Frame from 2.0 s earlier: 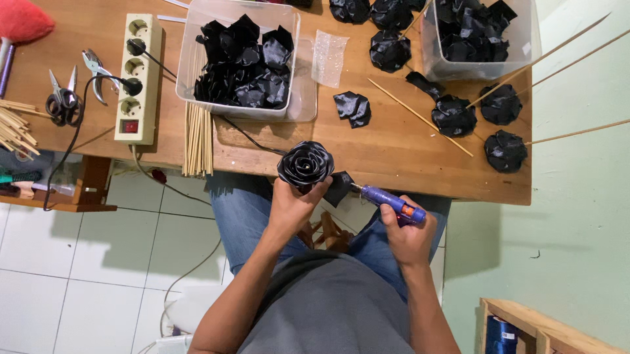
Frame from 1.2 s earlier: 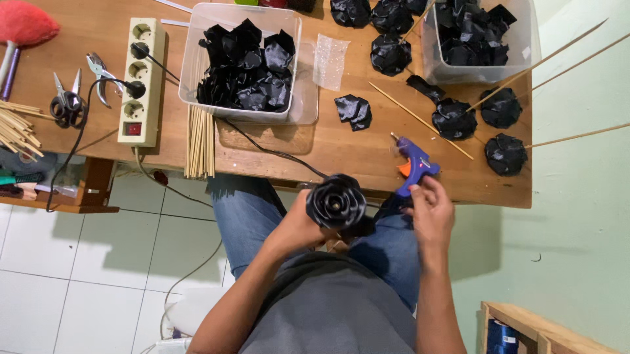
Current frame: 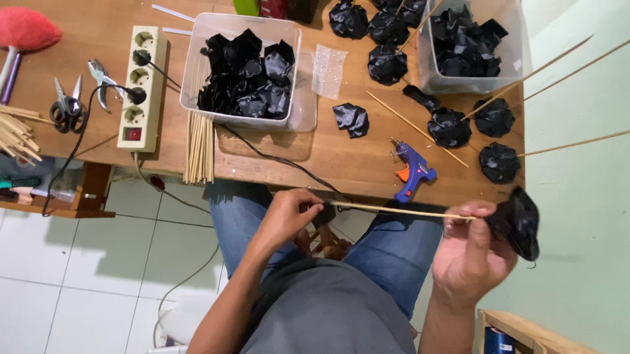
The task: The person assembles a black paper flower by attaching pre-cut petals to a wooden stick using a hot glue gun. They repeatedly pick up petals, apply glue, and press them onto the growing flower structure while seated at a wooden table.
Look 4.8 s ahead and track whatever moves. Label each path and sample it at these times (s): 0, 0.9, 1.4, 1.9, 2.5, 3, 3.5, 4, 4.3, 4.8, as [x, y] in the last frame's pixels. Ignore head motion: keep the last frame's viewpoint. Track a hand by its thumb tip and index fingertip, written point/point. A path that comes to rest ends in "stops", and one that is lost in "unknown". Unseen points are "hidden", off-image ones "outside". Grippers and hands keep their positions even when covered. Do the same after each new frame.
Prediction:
black rose on a wooden stick: [514, 224] [375, 230] [367, 226] [368, 226] [372, 223] [361, 222] [352, 233] [358, 214] [321, 190] [307, 193]
black petal: [324, 214] [347, 208] [345, 212] hidden hidden hidden hidden hidden hidden hidden
black petal: [351, 119] [351, 119] [351, 119] [351, 119] [351, 119] [351, 119] [351, 119] [351, 119] [351, 119] [346, 107]
left hand: [319, 208]/[321, 208] [339, 202]/[339, 199] [345, 209]/[347, 205] [344, 217]/[348, 214] [348, 227]/[356, 200] [344, 222]/[346, 207] [354, 215]/[357, 213] [354, 225]/[360, 211] [321, 202]/[324, 216] [329, 207]/[331, 212]
right hand: [474, 219]/[481, 213] [370, 227]/[365, 234] [363, 224]/[360, 227] [366, 230]/[364, 227] [368, 225]/[369, 228] [363, 222]/[363, 222] [355, 231]/[352, 228] [360, 218]/[358, 235] [356, 159]/[359, 163] [351, 116]/[355, 112]

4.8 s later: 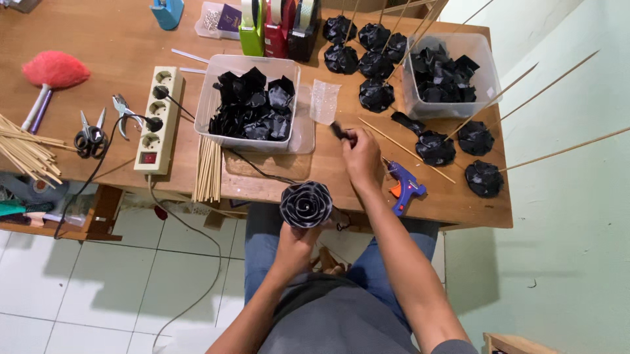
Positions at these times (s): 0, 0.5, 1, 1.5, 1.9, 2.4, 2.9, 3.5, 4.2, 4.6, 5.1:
black rose on a wooden stick: [306, 205] [304, 181] [335, 187] [319, 178] [317, 178] [323, 180] [319, 178] [318, 179] [340, 196] [370, 222] [413, 222]
blue hot glue gun: [406, 185] [406, 185] [406, 185] [407, 188] [413, 211] [384, 235] [383, 236] [396, 228] [408, 195] [411, 187] [411, 187]
black petal: [341, 132] [342, 213] [354, 217] [349, 208] [349, 207] [352, 209] [348, 208] [344, 209] [356, 227] [378, 262] [376, 260]
left hand: [326, 217]/[328, 222] [323, 198]/[312, 213] [351, 210]/[344, 219] [341, 203]/[341, 198] [341, 202]/[341, 199] [342, 205]/[343, 199] [338, 203]/[338, 198] [336, 204]/[336, 203] [345, 222]/[330, 231] [368, 250]/[352, 256] [372, 250]/[370, 253]
right hand: [345, 140]/[349, 136] [347, 201]/[346, 207] [360, 210]/[360, 218] [396, 207]/[410, 214] [392, 232]/[391, 216] [370, 238]/[375, 243] [374, 237]/[378, 249] [388, 232]/[394, 248] [408, 213]/[409, 205] [378, 239]/[376, 219] [390, 235]/[392, 209]

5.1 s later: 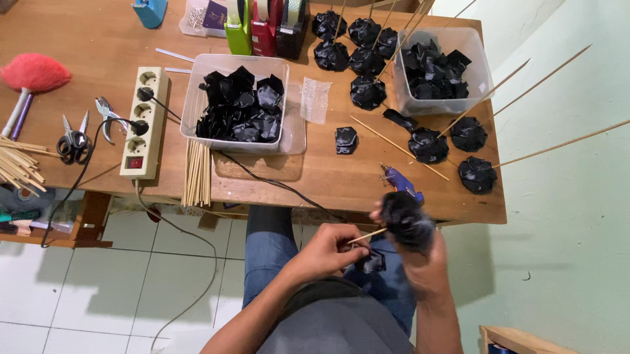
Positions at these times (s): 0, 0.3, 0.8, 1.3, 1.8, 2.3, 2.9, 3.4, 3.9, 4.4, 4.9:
black rose on a wooden stick: [407, 222] [486, 229] [480, 235] [383, 242] [382, 262] [404, 301] [365, 251] [361, 240] [360, 230] [362, 228] [353, 236]
black petal: [370, 262] [359, 251] [336, 236] [335, 219] [344, 223] [345, 224] [343, 225] hidden hidden hidden hidden
left hand: [366, 251]/[364, 254] [355, 240]/[356, 244] [328, 230]/[329, 232] [322, 214]/[323, 211] [332, 218]/[332, 217] [331, 219]/[332, 219] [335, 223]/[336, 224] [336, 226]/[339, 223] [337, 226]/[343, 214] [340, 226]/[345, 216] [338, 229]/[340, 220]
right hand: [383, 237]/[385, 210] [450, 234]/[451, 223] [439, 231]/[444, 229] [386, 239]/[392, 239] [382, 251]/[387, 253] [390, 275]/[396, 278] [368, 249]/[372, 255] [364, 241]/[367, 249] [360, 234]/[362, 242] [359, 233]/[365, 238] [349, 238]/[356, 226]

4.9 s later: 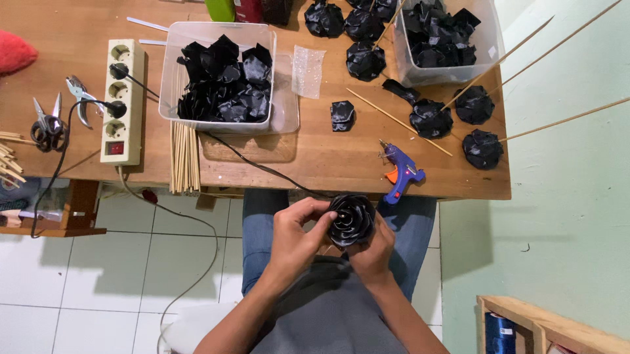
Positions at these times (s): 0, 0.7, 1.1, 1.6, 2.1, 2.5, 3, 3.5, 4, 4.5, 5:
black rose on a wooden stick: [350, 220] [342, 223] [321, 235] [334, 206] [279, 178] [283, 179] [286, 173] [287, 173] [285, 170] [287, 155] [306, 160]
black petal: [343, 116] [343, 116] [343, 116] [343, 116] [343, 116] [337, 111] [340, 119] [337, 101] [342, 95] [361, 127] [335, 191]
left hand: [334, 214]/[336, 205] [324, 216]/[328, 202] [326, 217]/[326, 218] [318, 211]/[331, 194] [288, 195]/[306, 204] [287, 198]/[300, 210] [294, 194]/[304, 199] [297, 195]/[304, 197] [293, 191]/[303, 197] [305, 179]/[304, 186] [329, 183]/[327, 190]
right hand: [346, 222]/[354, 210] [336, 231]/[346, 215] [323, 236]/[326, 229] [332, 225]/[334, 227] [338, 151]/[334, 141] [342, 119]/[338, 114] [344, 126]/[344, 124] [349, 110]/[348, 97] [347, 96]/[348, 96] [365, 129]/[370, 118] [350, 192]/[350, 189]

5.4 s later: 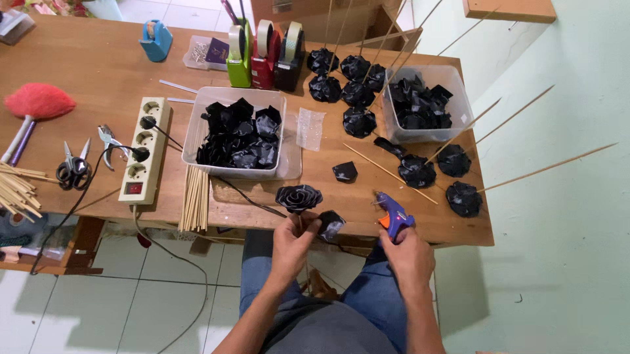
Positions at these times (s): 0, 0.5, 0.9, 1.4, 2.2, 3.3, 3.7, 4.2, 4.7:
black rose on a wooden stick: [298, 198] [300, 199] [305, 203] [303, 203] [311, 209] [370, 272] [451, 247] [397, 256] [409, 296]
blue hot glue gun: [396, 215] [389, 230] [361, 244] [365, 244] [383, 243] [391, 214] stops
black petal: [330, 225] [329, 226] [333, 228] [331, 227] [334, 235] [368, 310] [343, 262] [322, 242] [330, 241]
left hand: [316, 222]/[318, 219] [319, 223]/[318, 219] [324, 228]/[324, 222] [319, 227]/[318, 220] [320, 236]/[319, 235] [363, 294]/[348, 294] [338, 259]/[339, 253] [310, 238]/[312, 235] [317, 239]/[319, 238]
right hand: [381, 230]/[396, 246] [375, 250]/[375, 246] [355, 256]/[359, 261] [361, 253]/[366, 265] [375, 246]/[382, 263] [353, 287]/[346, 249] [419, 249]/[414, 243] [387, 252]/[392, 247] [381, 290]/[388, 293]

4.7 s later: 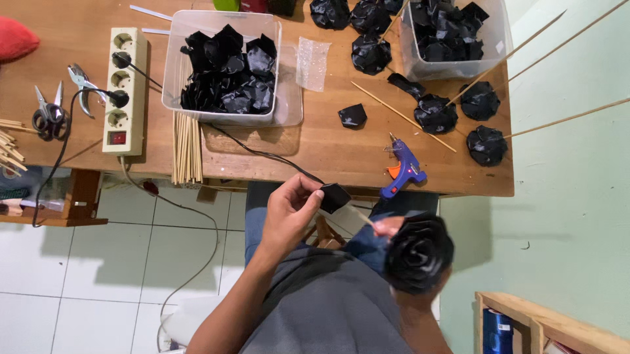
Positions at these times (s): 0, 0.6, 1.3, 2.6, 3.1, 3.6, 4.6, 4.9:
black rose on a wooden stick: [418, 254] [359, 225] [353, 220] [346, 225] [342, 227] [350, 220] [343, 226] [355, 218]
left hand: [319, 194]/[322, 193] [327, 202]/[327, 202] [319, 202]/[331, 200] [330, 221]/[333, 193] [337, 202]/[336, 208] [330, 212]/[330, 210] [340, 208]/[342, 208] [327, 205]/[345, 198]
right hand: [388, 248]/[396, 251] [352, 229]/[356, 235] [348, 225]/[354, 228] [339, 222]/[348, 229] [344, 222]/[344, 226] [348, 218]/[352, 225] [343, 223]/[347, 230] [355, 222]/[359, 244]

